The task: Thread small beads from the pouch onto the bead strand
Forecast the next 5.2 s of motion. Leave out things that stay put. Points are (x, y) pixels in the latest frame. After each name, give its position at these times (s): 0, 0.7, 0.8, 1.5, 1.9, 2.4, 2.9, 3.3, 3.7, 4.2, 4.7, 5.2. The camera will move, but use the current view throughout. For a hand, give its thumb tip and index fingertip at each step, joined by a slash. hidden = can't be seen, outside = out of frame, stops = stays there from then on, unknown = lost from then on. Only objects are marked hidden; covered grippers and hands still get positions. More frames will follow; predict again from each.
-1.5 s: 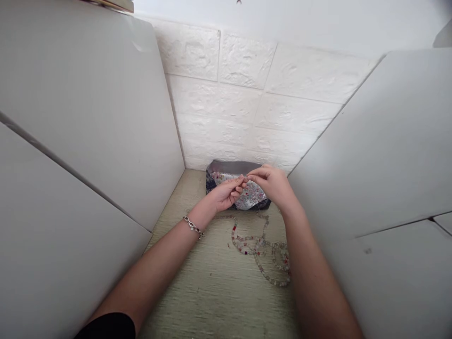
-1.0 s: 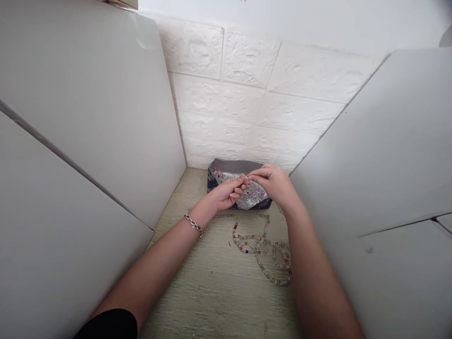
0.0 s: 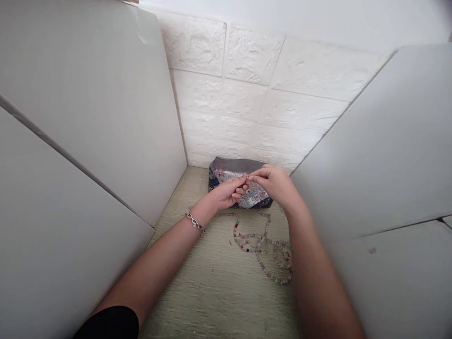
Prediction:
left hand: (247, 176)/(249, 183) (248, 177)/(249, 180) (248, 178)/(249, 179) (245, 180)/(248, 179) (245, 180)/(247, 179) (244, 179)/(247, 176) (243, 180)/(250, 173) (243, 180)/(250, 173) (244, 180)/(247, 174) stops

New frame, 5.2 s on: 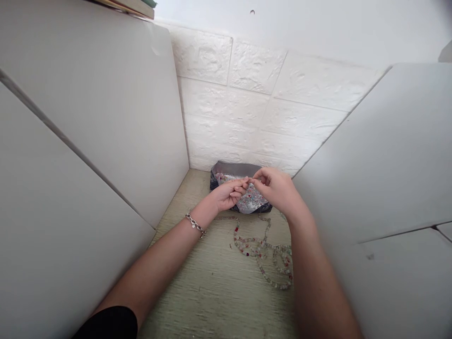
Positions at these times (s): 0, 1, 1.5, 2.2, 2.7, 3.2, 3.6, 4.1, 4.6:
left hand: (245, 182)/(247, 179) (247, 181)/(249, 182) (245, 176)/(248, 177) (246, 181)/(251, 180) (245, 173)/(249, 182) (246, 173)/(250, 182) (248, 175)/(252, 183) stops

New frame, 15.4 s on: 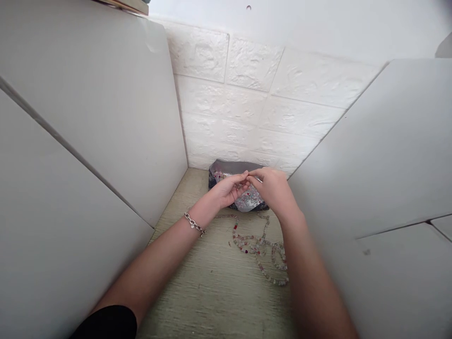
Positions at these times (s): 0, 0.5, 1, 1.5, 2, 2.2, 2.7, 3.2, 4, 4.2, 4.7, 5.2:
right hand: (251, 177)/(247, 181) (251, 175)/(253, 187) (254, 173)/(249, 181) (257, 175)/(251, 180) (259, 176)/(255, 182) (260, 177)/(256, 181) (259, 177)/(255, 182) (257, 177)/(254, 183) (250, 178)/(249, 186) (248, 179)/(246, 181) (252, 176)/(254, 189) (257, 174)/(250, 176)

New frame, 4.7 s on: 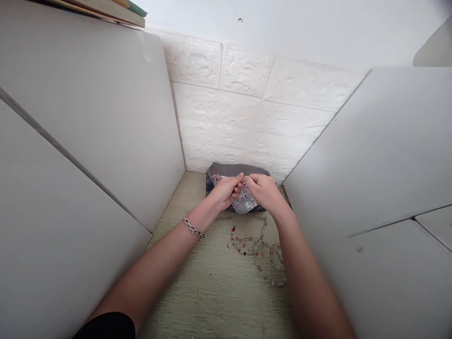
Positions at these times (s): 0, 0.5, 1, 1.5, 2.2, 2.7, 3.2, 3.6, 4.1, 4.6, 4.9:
left hand: (244, 174)/(242, 182) (238, 184)/(242, 170) (236, 175)/(241, 174) (242, 177)/(245, 176) (243, 174)/(246, 176) (243, 174)/(245, 177) (245, 175)/(245, 178) (243, 173)/(244, 175) stops
right hand: (248, 178)/(251, 191) (253, 176)/(246, 179) (251, 177)/(251, 185) (253, 177)/(255, 185) (250, 179)/(254, 186) (249, 180)/(252, 187) (247, 180)/(251, 187) (245, 176)/(243, 182) (244, 174)/(238, 175) (247, 176)/(247, 186) (244, 176)/(243, 184)

